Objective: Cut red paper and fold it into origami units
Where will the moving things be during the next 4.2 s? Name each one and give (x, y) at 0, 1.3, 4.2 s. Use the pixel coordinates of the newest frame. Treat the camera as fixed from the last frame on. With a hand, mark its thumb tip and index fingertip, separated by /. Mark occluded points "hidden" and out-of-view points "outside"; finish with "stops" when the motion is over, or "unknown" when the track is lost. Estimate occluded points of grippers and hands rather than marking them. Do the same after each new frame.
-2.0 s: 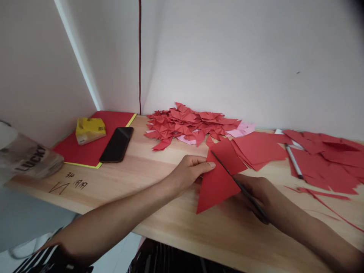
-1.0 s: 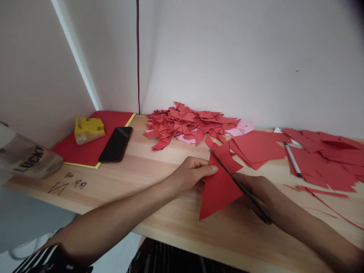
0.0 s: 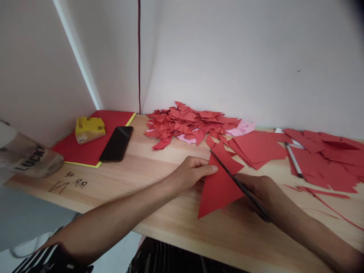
folded red paper triangle: (218, 189) (185, 150) (196, 163)
red paper offcut strip: (229, 159) (205, 164) hidden
left hand: (223, 169)/(219, 177) (181, 135)/(177, 143) (193, 145)/(191, 153)

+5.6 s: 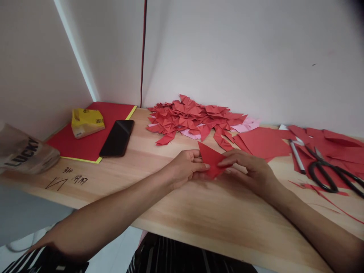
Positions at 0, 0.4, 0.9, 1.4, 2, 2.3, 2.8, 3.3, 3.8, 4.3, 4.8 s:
left hand: (218, 167)/(217, 159) (221, 173)/(224, 166) (222, 173)/(223, 170) (220, 172)/(224, 171) (214, 170)/(223, 165) (215, 170)/(224, 164) (219, 174)/(220, 171) (218, 174)/(219, 169) (213, 172)/(218, 170) (214, 174)/(218, 175) (213, 175)/(219, 174)
right hand: (225, 168)/(220, 167) (224, 164)/(230, 172) (223, 165)/(230, 174) (223, 165)/(229, 173) (220, 166)/(229, 174) (221, 168)/(233, 178) (221, 167)/(235, 177) (220, 166)/(236, 177) (220, 168)/(232, 179) (219, 169)/(225, 182) (220, 167)/(233, 182)

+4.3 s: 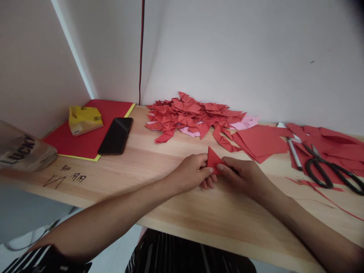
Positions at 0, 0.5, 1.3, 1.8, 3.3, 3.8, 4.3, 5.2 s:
left hand: (213, 171)/(217, 171) (212, 172)/(218, 171) (213, 172)/(218, 170) (212, 172)/(217, 172) (214, 172)/(217, 172) (214, 168)/(216, 169) (212, 166)/(214, 166) (208, 162)/(210, 163)
right hand: (218, 166)/(224, 179) (219, 164)/(232, 179) (218, 165)/(225, 178) (215, 170)/(219, 179) (217, 170)/(221, 180) (218, 168)/(223, 179) (219, 166)/(231, 179) (221, 162)/(231, 179)

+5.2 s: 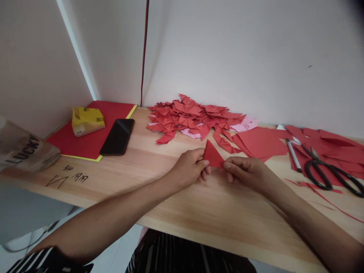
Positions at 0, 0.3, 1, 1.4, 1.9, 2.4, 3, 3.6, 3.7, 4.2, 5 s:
folded red paper triangle: (213, 155) (212, 154) (212, 154) (214, 153) (223, 162) (218, 157) (215, 157) (223, 180) (222, 181) (217, 175) (214, 171)
left hand: (208, 163)/(211, 165) (207, 160)/(210, 162) (208, 158)/(210, 161) (208, 158)/(213, 159) (215, 169)/(226, 163) (214, 163)/(219, 151) (210, 162)/(213, 163) (214, 176)/(211, 184) (214, 176)/(211, 184) (212, 162)/(211, 171) (218, 161)/(214, 167)
right hand: (222, 164)/(231, 180) (224, 162)/(231, 179) (224, 164)/(234, 179) (225, 164)/(222, 171) (218, 175)/(216, 178) (221, 170)/(230, 184) (221, 171)/(230, 180) (223, 167)/(223, 165) (223, 167)/(223, 166) (227, 162)/(231, 172) (225, 161)/(230, 174)

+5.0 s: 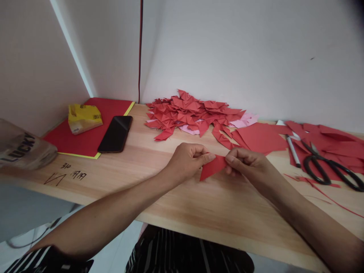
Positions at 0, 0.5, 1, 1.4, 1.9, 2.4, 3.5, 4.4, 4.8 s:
folded red paper triangle: (212, 167) (211, 175) (214, 170) (216, 175) (220, 171) (226, 164) (223, 168) (219, 174) (215, 177)
left hand: (216, 156)/(212, 163) (214, 162)/(211, 170) (213, 162)/(209, 170) (216, 167)/(209, 175) (219, 166)/(212, 176) (218, 165)/(208, 176) (219, 166)/(208, 177) (221, 163)/(211, 172) (218, 162)/(213, 171)
right hand: (223, 157)/(229, 170) (219, 162)/(219, 168) (220, 161)/(225, 172) (220, 163)/(224, 176) (223, 160)/(225, 172) (229, 154)/(231, 165) (227, 158)/(230, 168) (223, 162)/(228, 173) (220, 165)/(227, 177)

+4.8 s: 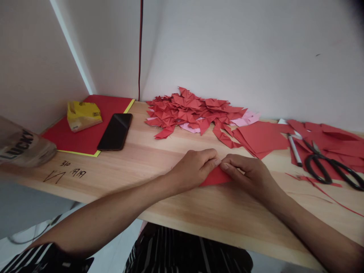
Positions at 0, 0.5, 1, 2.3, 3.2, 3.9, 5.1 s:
folded red paper triangle: (217, 176) (215, 167) stops
left hand: (219, 161)/(214, 170) (214, 152)/(208, 162) stops
right hand: (222, 163)/(228, 176) (225, 160)/(233, 174) (224, 161)/(236, 177) stops

